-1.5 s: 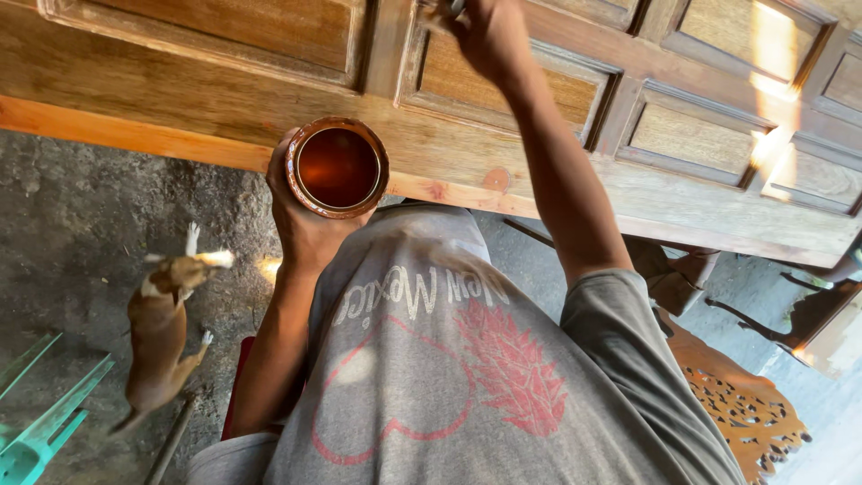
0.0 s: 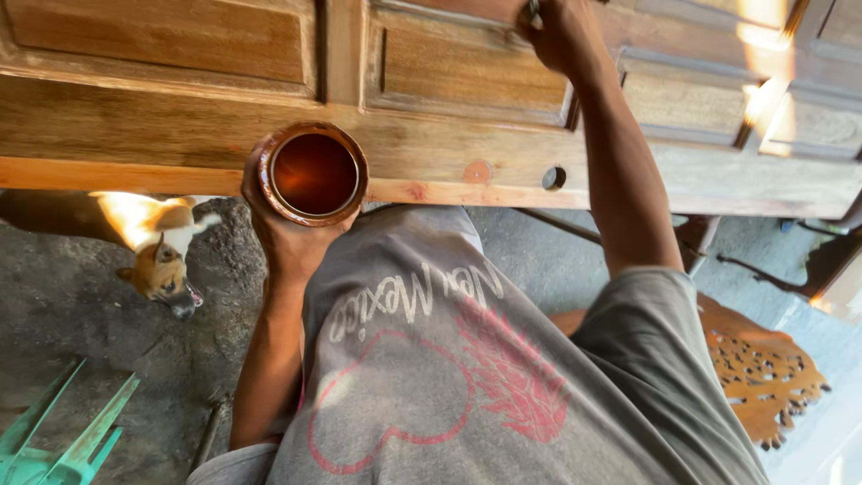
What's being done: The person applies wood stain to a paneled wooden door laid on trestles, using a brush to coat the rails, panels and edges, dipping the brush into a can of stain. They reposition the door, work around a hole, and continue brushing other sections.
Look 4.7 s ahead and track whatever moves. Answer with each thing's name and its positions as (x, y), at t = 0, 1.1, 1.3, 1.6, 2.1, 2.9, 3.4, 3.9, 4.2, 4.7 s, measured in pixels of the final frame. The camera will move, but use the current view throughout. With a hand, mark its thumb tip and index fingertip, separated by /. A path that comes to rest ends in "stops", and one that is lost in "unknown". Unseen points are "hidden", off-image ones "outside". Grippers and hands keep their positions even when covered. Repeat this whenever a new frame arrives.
orange can of wood stain: (312, 174) (312, 168) (311, 171) (312, 161) (325, 158) (316, 153) (324, 159) (319, 160) (338, 160) (349, 157)
paintbrush with yellow handle: (531, 13) (529, 51) (411, 39) (591, 60) (572, 48) (533, 46) (541, 34) (605, 69) (595, 78) (575, 100)
left hand: (361, 196)/(262, 151) (353, 197)/(261, 144) (352, 201)/(262, 143) (354, 200)/(263, 134) (363, 200)/(280, 128) (359, 192)/(266, 128) (365, 199)/(277, 133) (360, 204)/(273, 143) (376, 199)/(295, 140) (387, 193)/(304, 134)
right hand: (519, 16)/(523, 7) (511, 66)/(504, 52) (434, 70)/(425, 50) (593, 60)/(596, 52) (571, 26)/(573, 36) (540, 41)/(540, 37) (539, 25)/(538, 23) (591, 65)/(594, 65) (583, 59)/(590, 67) (568, 90)/(568, 102)

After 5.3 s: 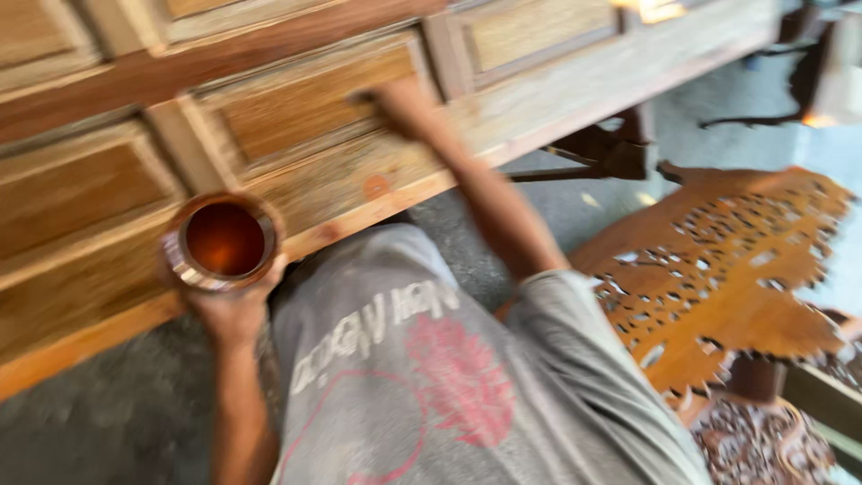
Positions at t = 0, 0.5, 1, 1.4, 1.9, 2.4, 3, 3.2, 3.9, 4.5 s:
orange can of wood stain: (224, 241) (227, 239) (299, 233) (320, 249) (334, 267) (300, 284) (122, 377) (29, 428) outside outside
paintbrush with yellow handle: (370, 98) (381, 75) (415, 42) (372, 32) (324, 35) (421, 73) (281, 145) (244, 146) (195, 165) (45, 251)
left hand: (284, 261)/(179, 235) (289, 257)/(177, 245) (349, 241)/(253, 242) (368, 247)/(276, 263) (382, 258)/(295, 285) (344, 256)/(269, 276) (183, 353)/(63, 414) (99, 403)/outside outside outside
right hand: (375, 99)/(364, 97) (382, 88)/(372, 73) (407, 47)/(412, 45) (371, 40)/(367, 31) (333, 34)/(327, 33) (408, 77)/(414, 74) (279, 138)/(284, 134) (247, 146)/(246, 137) (202, 166)/(205, 156) (57, 262)/(63, 246)

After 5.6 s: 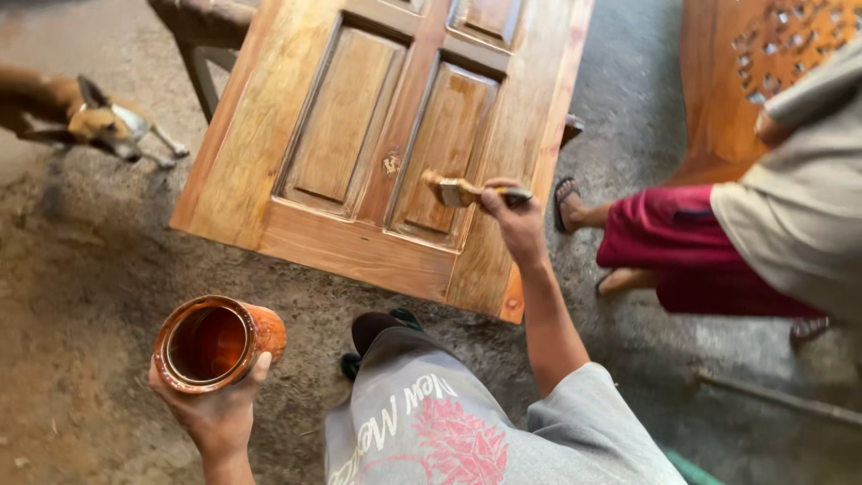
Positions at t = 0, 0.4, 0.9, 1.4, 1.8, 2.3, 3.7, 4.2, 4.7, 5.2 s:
orange can of wood stain: (217, 342) (134, 287) (43, 182) outside outside outside hidden hidden hidden hidden
paintbrush with yellow handle: (467, 194) (563, 95) (444, 15) (370, 96) (267, 128) (25, 106) hidden hidden hidden hidden
left hand: (268, 358)/(168, 353) (182, 310)/(79, 283) (94, 215)/outside (27, 134)/outside outside outside outside outside (145, 89)/(172, 102) (276, 123)/(301, 119)
right hand: (491, 190)/(490, 183) (560, 83)/(567, 84) (439, 7)/(445, 11) (384, 91)/(390, 95) (288, 118)/(303, 122) (40, 85)/(53, 86) outside outside (4, 135)/(14, 145) (134, 178)/(143, 178)

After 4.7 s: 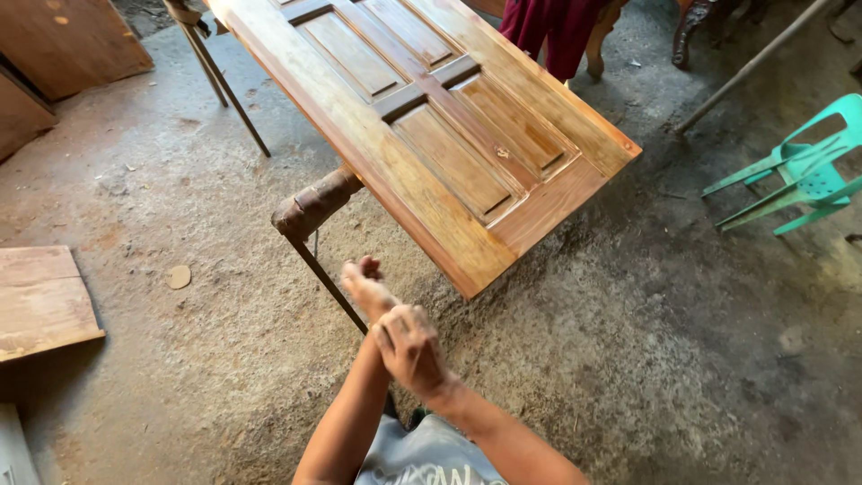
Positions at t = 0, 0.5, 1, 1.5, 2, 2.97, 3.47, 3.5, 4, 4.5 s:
paneled wooden door: (424, 88) (424, 88) (424, 88) (424, 88) (424, 88) (399, 79) (409, 50) (412, 49) outside outside
left hand: (345, 263)/(359, 259) (442, 188)/(441, 179) (458, 160)/(465, 160) (463, 158)/(462, 151) (475, 179)/(462, 175) (410, 273)/(415, 295) (411, 268)/(419, 286) (413, 267)/(421, 281) (488, 231)/(515, 227) (494, 147)/(449, 154)
right hand: (372, 326)/(384, 323) (474, 247)/(480, 239) (558, 188)/(562, 183) (549, 180)/(552, 165) (582, 182)/(581, 167) (640, 144)/(605, 129) (682, 115)/(651, 87) (692, 107)/(660, 78) outside outside

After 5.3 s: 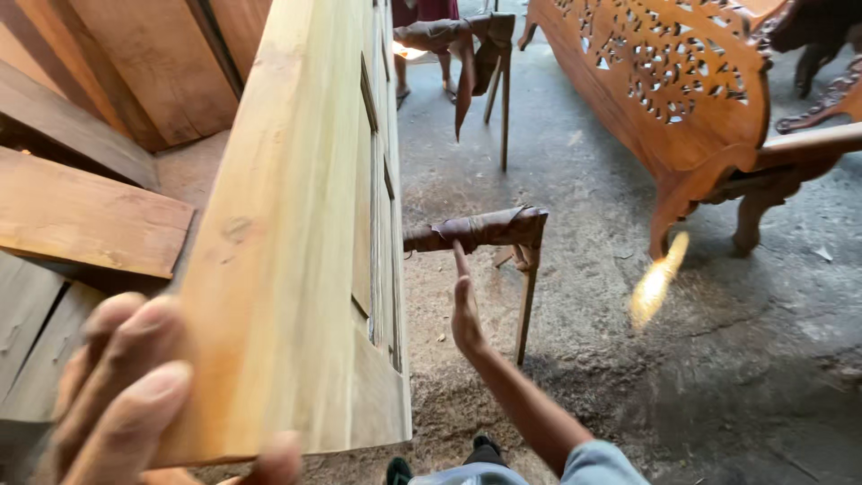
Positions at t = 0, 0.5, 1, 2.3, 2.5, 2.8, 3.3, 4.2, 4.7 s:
paneled wooden door: (357, 189) (327, 190) (345, 215) (418, 256) (415, 220) stops
right hand: (466, 289)/(458, 259) (412, 366)/(361, 382) (522, 357)/(477, 372) (502, 371)/(515, 320) (435, 414)/(440, 359) (436, 399)/(451, 348) (283, 449)/(288, 407) outside outside

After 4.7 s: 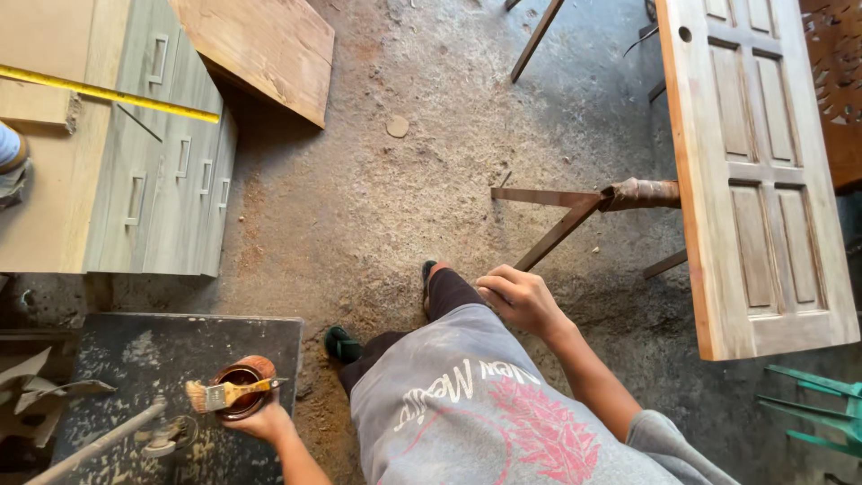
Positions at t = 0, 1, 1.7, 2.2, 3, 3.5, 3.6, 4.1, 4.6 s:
orange can of wood stain: (244, 387) (259, 381) (300, 283) (417, 181) (571, 111) (629, 109) (637, 114) (615, 113) (608, 46)
paintbrush with yellow handle: (229, 393) (244, 385) (299, 275) (453, 158) (596, 84) (681, 182) (683, 230) (677, 311) (726, 212)
left hand: (270, 368)/(192, 401) (288, 373)/(210, 387) (334, 292)/(271, 272) (455, 199)/(409, 155) (591, 118)/(588, 70) (646, 112)/(665, 80) (650, 117)/(673, 84) (633, 114)/(651, 81) (635, 62)/(650, 12)
right hand: (480, 291)/(479, 283) (425, 300)/(422, 289) (380, 292)/(380, 259) (484, 205)/(476, 212) (600, 120)/(588, 129) (669, 204)/(666, 204) (670, 244)/(665, 242) (683, 323)/(678, 326) (714, 204)/(717, 206)

